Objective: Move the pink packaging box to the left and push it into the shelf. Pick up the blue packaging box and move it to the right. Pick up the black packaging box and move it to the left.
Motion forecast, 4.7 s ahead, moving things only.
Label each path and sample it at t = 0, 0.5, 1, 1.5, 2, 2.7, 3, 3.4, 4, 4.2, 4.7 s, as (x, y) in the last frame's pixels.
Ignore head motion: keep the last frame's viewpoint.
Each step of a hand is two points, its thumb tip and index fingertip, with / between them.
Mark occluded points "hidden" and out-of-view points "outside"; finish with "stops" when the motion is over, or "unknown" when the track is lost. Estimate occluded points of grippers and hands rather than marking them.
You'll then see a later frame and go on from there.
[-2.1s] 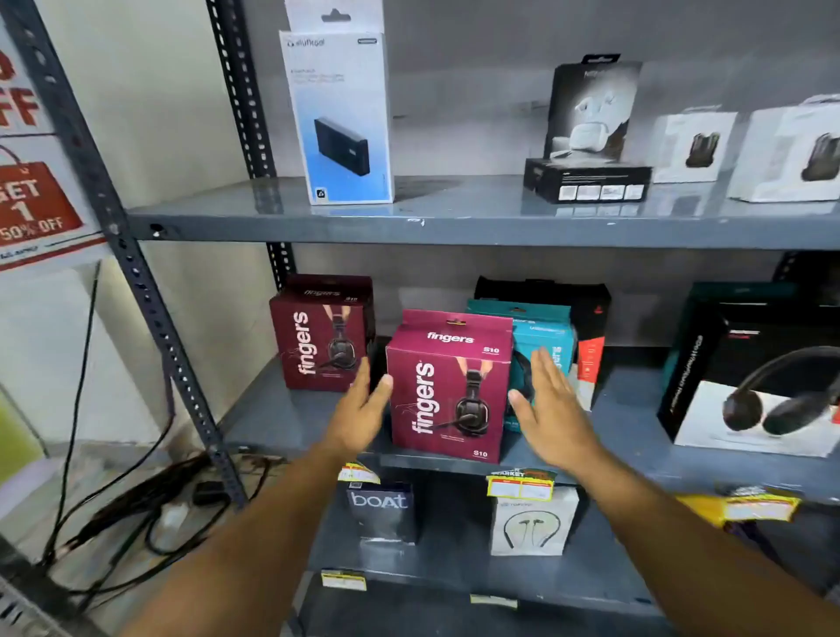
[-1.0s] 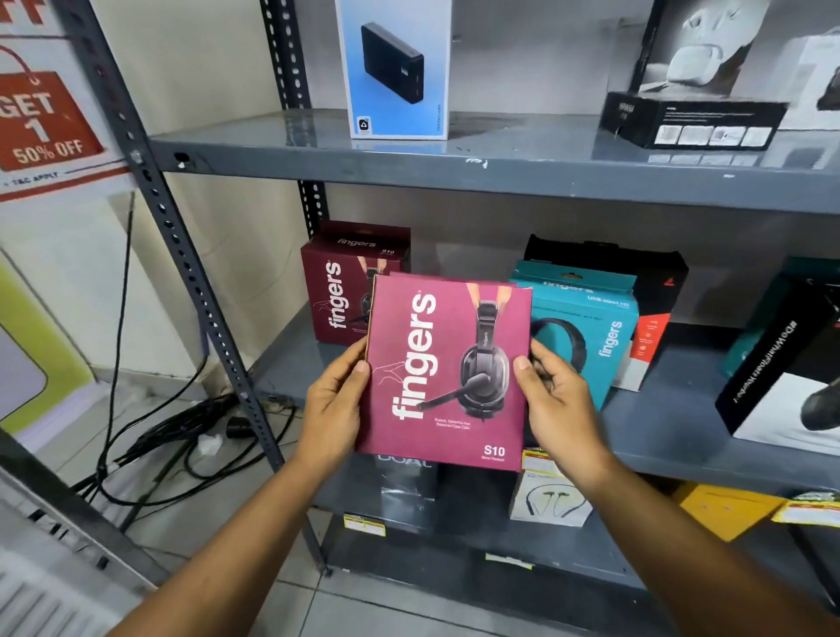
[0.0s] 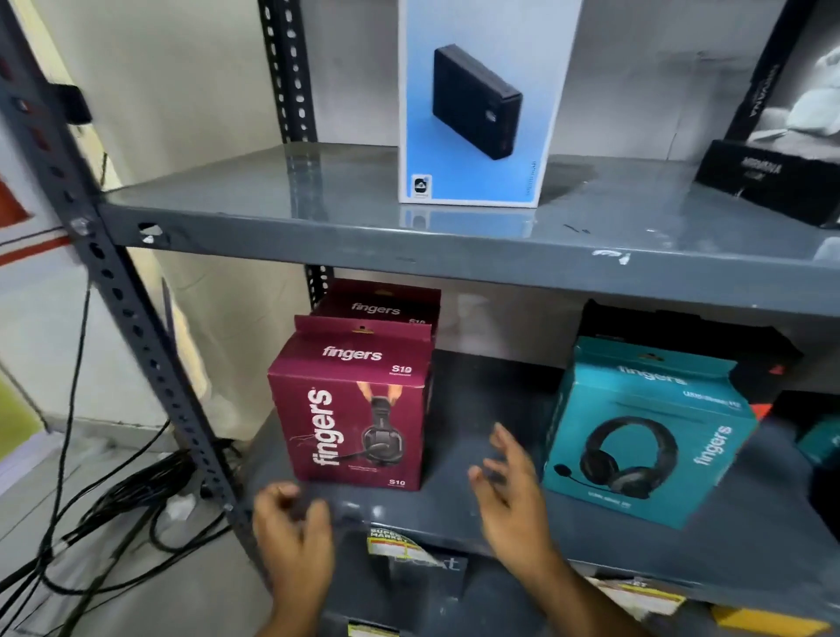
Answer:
teal-blue Fingers headset box: (643, 437) (632, 438) (647, 478) (513, 454) (473, 451) (465, 454) stops
black and white Rockerz headphone box: outside outside outside outside outside outside outside outside outside outside (722, 451)
left hand: (338, 510)/(321, 492) (546, 411)/(549, 405) (553, 469)/(585, 449) (443, 507)/(445, 465) (426, 538)/(419, 486) (734, 578)/(750, 588) outside outside outside (796, 501)/(802, 461) (601, 471)/(603, 417)
right hand: (485, 477)/(498, 432) (693, 490)/(690, 441) (720, 486)/(728, 459) (593, 455)/(573, 415) (542, 448)/(525, 409) outside outside outside outside outside (784, 473)/(809, 414)

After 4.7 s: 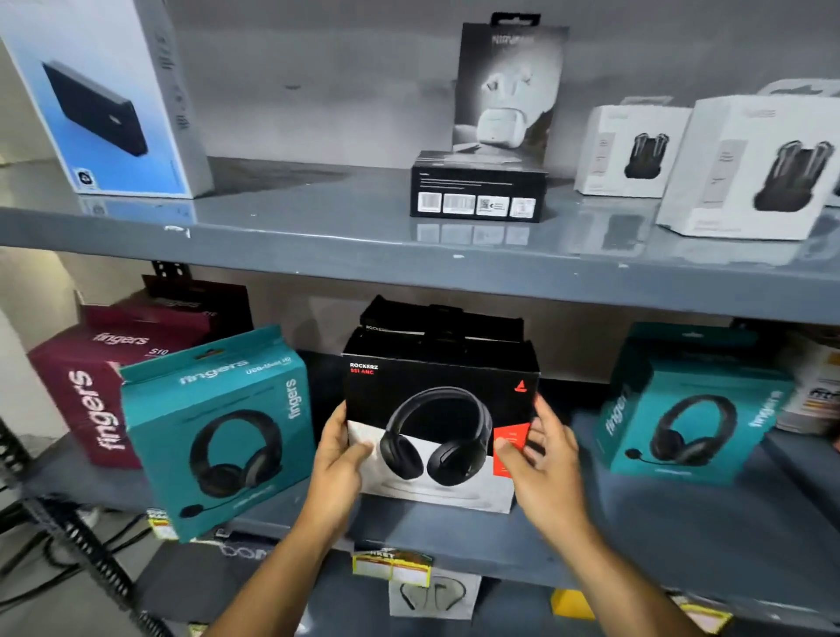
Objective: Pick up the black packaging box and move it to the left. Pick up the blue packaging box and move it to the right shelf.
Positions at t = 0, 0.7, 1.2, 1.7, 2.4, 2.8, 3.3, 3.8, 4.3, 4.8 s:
teal-blue Fingers headset box: (220, 433) (220, 433) (215, 459) (270, 523) (698, 498) (700, 472) (686, 466) (688, 469) (690, 472) (715, 470)
left hand: (362, 449)/(358, 398) (156, 518)/(145, 493) (88, 518)/(97, 472) (107, 601)/(127, 549) (635, 558)/(634, 508) (692, 525)/(628, 455) (690, 505)/(621, 440) (696, 511)/(621, 438) (702, 511)/(625, 433) (468, 571)/(411, 479)
right hand: (499, 444)/(528, 391) (304, 465)/(322, 412) (280, 438)/(296, 407) (379, 483)/(360, 456) (818, 532)/(790, 507) (831, 492)/(801, 460) (839, 470)/(766, 443) outside/(765, 445) outside/(766, 459) (611, 542)/(621, 494)

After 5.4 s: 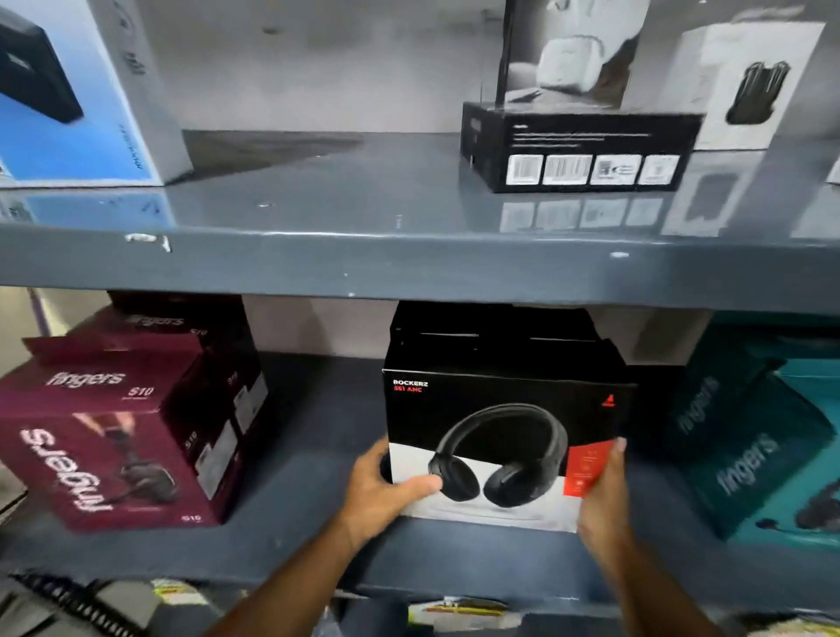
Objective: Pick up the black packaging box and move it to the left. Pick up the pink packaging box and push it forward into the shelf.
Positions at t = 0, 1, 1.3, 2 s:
pink Fingers headset box: (115, 436) (115, 436) (115, 436) (154, 439)
black and white Rockerz headphone box: (501, 440) (528, 429) (554, 442) (554, 442)
left hand: (438, 489)/(425, 452) (432, 493)/(394, 446) (105, 566)/(49, 540) (75, 462)/(99, 431)
right hand: (617, 433)/(563, 439) (641, 456)/(624, 438) (344, 540)/(346, 484) (218, 413)/(232, 420)

